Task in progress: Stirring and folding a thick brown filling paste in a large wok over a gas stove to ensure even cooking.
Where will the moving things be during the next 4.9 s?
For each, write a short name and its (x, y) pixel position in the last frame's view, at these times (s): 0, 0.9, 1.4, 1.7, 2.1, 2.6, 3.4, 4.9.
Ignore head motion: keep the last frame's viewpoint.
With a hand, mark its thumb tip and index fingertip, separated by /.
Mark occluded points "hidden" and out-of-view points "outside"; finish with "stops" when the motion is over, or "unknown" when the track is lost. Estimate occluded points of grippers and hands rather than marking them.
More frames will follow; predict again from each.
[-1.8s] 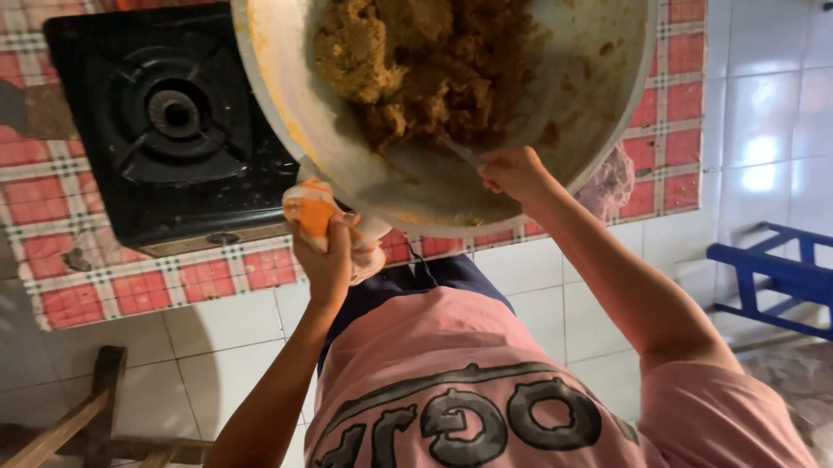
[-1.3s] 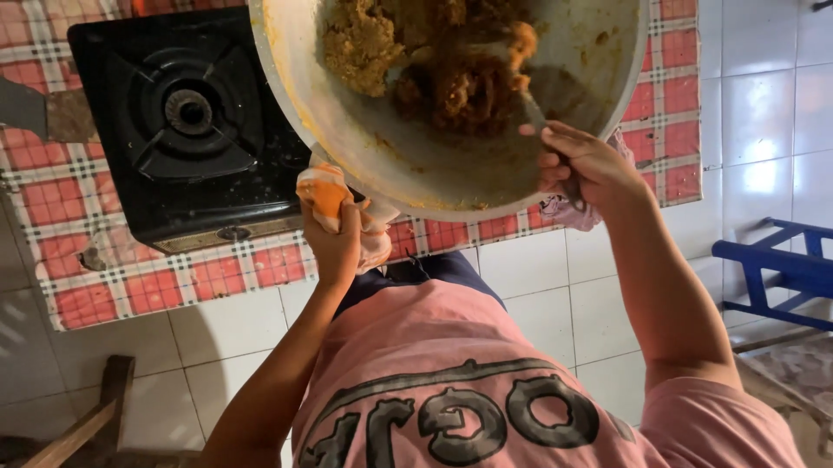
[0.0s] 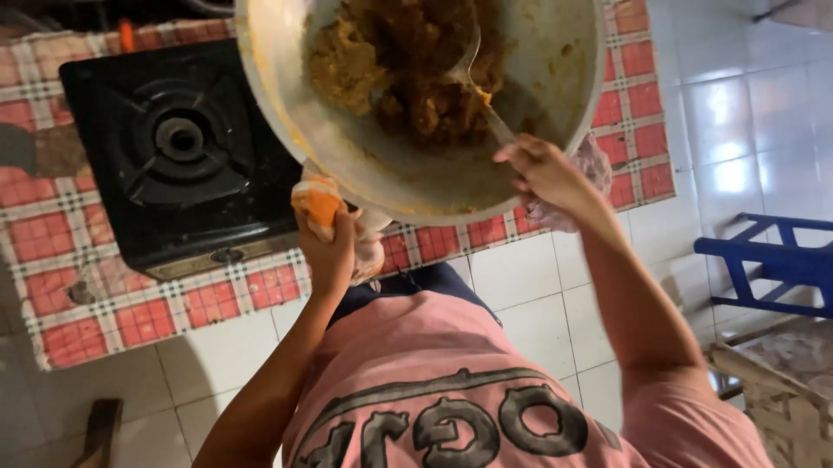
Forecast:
long metal ladle: (484, 101) (387, 65) (487, 93) (507, 108) (482, 77) (459, 79) (418, 121) (417, 149)
orange and white cloth: (331, 216) (333, 210) (325, 214) (326, 214) (325, 216) (326, 214) (326, 214) (318, 228)
left hand: (349, 209)/(315, 189) (346, 208)/(313, 184) (338, 214)/(321, 196) (336, 209)/(318, 189) (335, 205)/(314, 192) (338, 204)/(322, 188) (336, 207)/(317, 190) (329, 222)/(308, 211)
right hand: (509, 149)/(504, 151) (406, 94)/(424, 98) (529, 146)/(516, 163) (556, 160)/(537, 168) (513, 104)/(511, 126) (486, 111)/(490, 116) (478, 175)/(462, 171) unknown

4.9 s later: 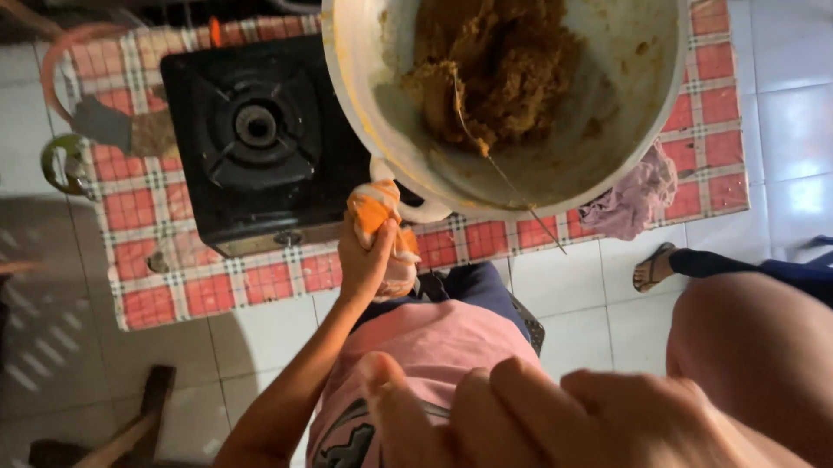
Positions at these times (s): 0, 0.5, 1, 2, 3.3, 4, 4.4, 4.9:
long metal ladle: (484, 151) (484, 151) (484, 151) (568, 76) (546, 96) outside (509, 12) (595, 66)
left hand: (392, 218)/(372, 207) (388, 221)/(370, 207) (382, 225)/(367, 205) (408, 208)/(378, 197) (405, 205)/(383, 199) (402, 212)/(385, 210) (400, 214)/(382, 209) (399, 207)/(385, 200)

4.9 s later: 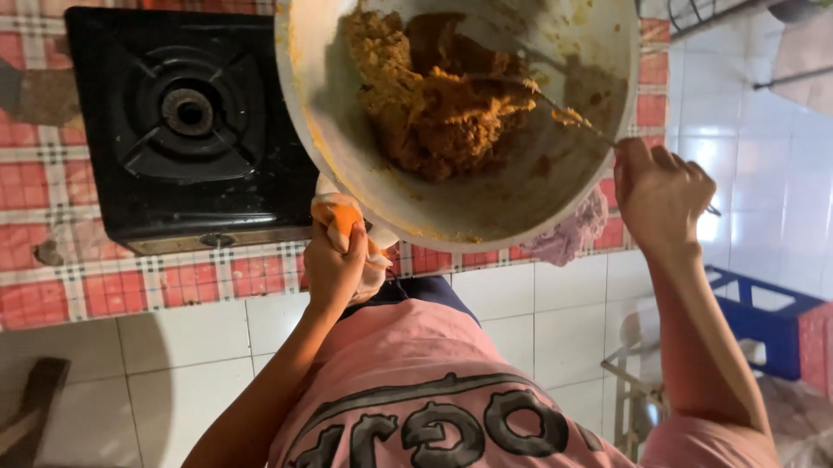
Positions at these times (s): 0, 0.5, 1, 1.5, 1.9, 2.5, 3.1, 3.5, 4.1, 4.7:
long metal ladle: (566, 116) (607, 128) (503, 50) (535, 134) (519, 160) (508, 64) (576, 133) (521, 110) (592, 134) (501, 171)
right hand: (630, 151)/(621, 157) (647, 129)/(668, 166) (528, 71)/(542, 84) (570, 217)/(563, 174) (549, 240)/(549, 203) (552, 132)/(540, 88) (608, 154)/(600, 153) (548, 157)/(546, 152) (644, 149)/(663, 185) (518, 188)/(525, 175)

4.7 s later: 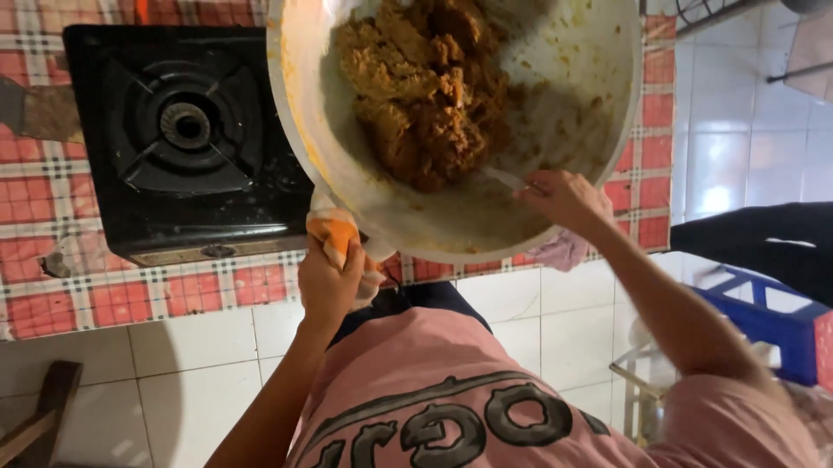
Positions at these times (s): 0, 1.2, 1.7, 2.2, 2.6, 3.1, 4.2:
long metal ladle: (497, 177) (510, 107) (517, 148) (524, 85) (541, 172) (473, 86) (491, 143)
orange and white cloth: (341, 244) (333, 240) (334, 241) (332, 241) (332, 241) (333, 242) outside
left hand: (358, 243)/(329, 231) (352, 241)/(325, 221) (349, 239)/(326, 221) (345, 239)/(328, 222) (352, 238)/(327, 221) (352, 244)/(320, 231) outside
right hand: (515, 194)/(522, 180) (558, 164)/(554, 150) (549, 200)/(554, 195) (558, 144)/(558, 140) (584, 240)/(584, 232) (508, 162)/(508, 149) (509, 202)/(520, 208)

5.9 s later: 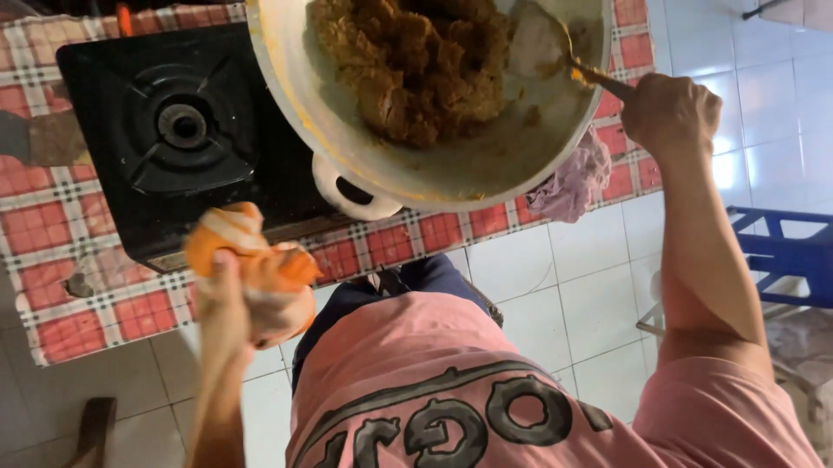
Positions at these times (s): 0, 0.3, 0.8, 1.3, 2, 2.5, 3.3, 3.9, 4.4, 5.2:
long metal ladle: (583, 73) (571, 81) (513, 52) (512, 63) (468, 45) (563, 14) (566, 47) (547, 84) (520, 105) (548, 34)
orange and white cloth: (252, 266) (340, 228) (351, 217) (338, 207) stops
left hand: (223, 256)/(238, 250) (324, 204)/(321, 206) (370, 203)/(345, 206) (363, 190)/(339, 191) (342, 197)/(339, 192) (348, 194)/(341, 185) (343, 195)/(338, 184) (348, 196)/(340, 194) (352, 196)/(336, 189) (347, 198)/(338, 188)
right hand: (640, 97)/(646, 122) (606, 89)/(624, 112) (544, 84)/(551, 84) (558, 109)/(550, 114) (503, 76)/(521, 81) (564, 65)/(577, 50) (621, 80)/(628, 88) (576, 86)/(596, 90) (554, 124)/(578, 136) (604, 73)/(628, 79)

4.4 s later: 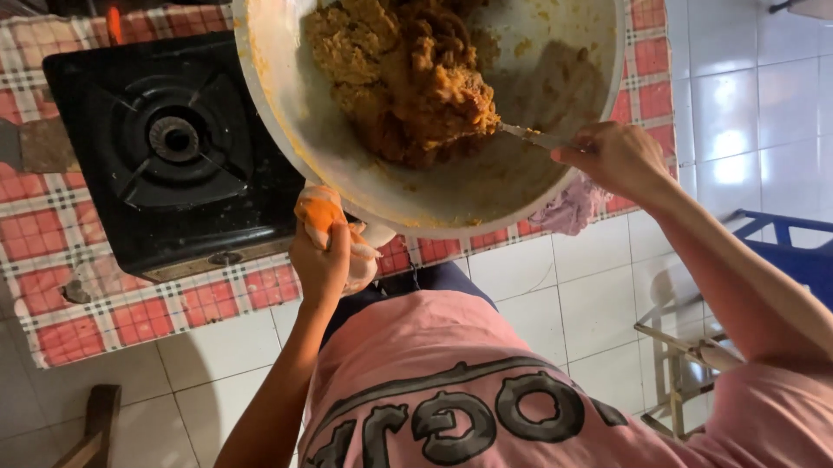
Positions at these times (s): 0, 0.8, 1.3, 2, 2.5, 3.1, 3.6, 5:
long metal ladle: (518, 133) (550, 61) (510, 177) (497, 99) (437, 173) (423, 52) (514, 137) (454, 126)
right hand: (552, 156)/(577, 166) (607, 105)/(631, 112) (558, 181)/(570, 170) (530, 135)/(534, 168) (482, 209)/(493, 208) (465, 103)/(449, 79) (549, 188)/(539, 212) (470, 150)/(496, 149)

